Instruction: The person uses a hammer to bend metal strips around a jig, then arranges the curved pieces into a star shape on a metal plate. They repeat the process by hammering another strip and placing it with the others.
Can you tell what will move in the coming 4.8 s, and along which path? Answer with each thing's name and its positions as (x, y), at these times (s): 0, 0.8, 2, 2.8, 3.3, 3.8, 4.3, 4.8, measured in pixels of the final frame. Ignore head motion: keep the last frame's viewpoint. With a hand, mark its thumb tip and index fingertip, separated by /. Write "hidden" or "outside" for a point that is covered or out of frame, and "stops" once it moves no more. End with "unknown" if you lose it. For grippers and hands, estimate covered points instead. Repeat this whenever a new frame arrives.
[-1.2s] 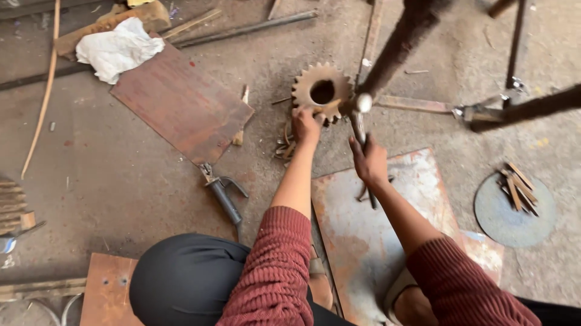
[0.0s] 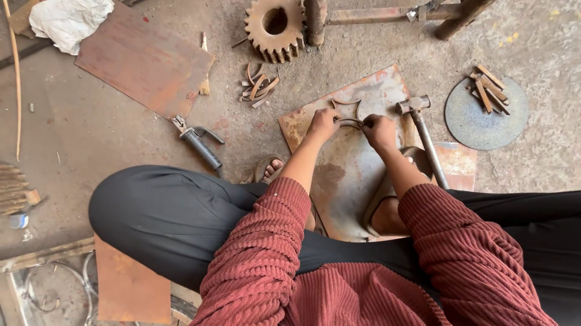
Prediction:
left hand: (339, 120)/(340, 115) (336, 125)/(338, 120) (330, 132)/(334, 120) (343, 122)/(343, 122) (342, 122)/(344, 121) (330, 131)/(338, 110) (329, 127)/(332, 123) (337, 122)/(335, 117)

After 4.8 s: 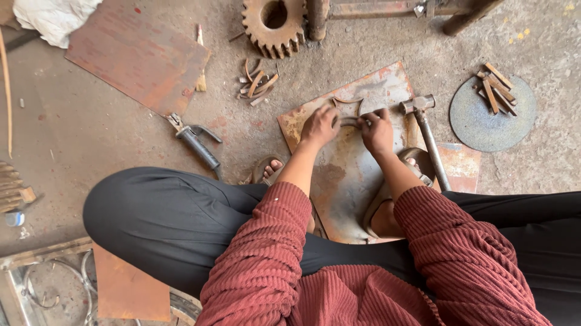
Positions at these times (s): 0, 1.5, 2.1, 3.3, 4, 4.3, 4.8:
metal-handled hammer: (428, 136) (314, 60) (306, 54) (424, 130) stops
curved metal strip: (350, 119) (286, 55) (286, 57) (351, 117) (352, 124) stops
left hand: (338, 122)/(335, 116) (285, 68)/(279, 67) (282, 69)/(278, 65) (341, 122)/(342, 113) (333, 124)/(338, 121) stops
right hand: (360, 121)/(362, 119) (310, 68)/(320, 58) (299, 57)/(310, 56) (361, 121)/(363, 117) (366, 128)/(367, 122) stops

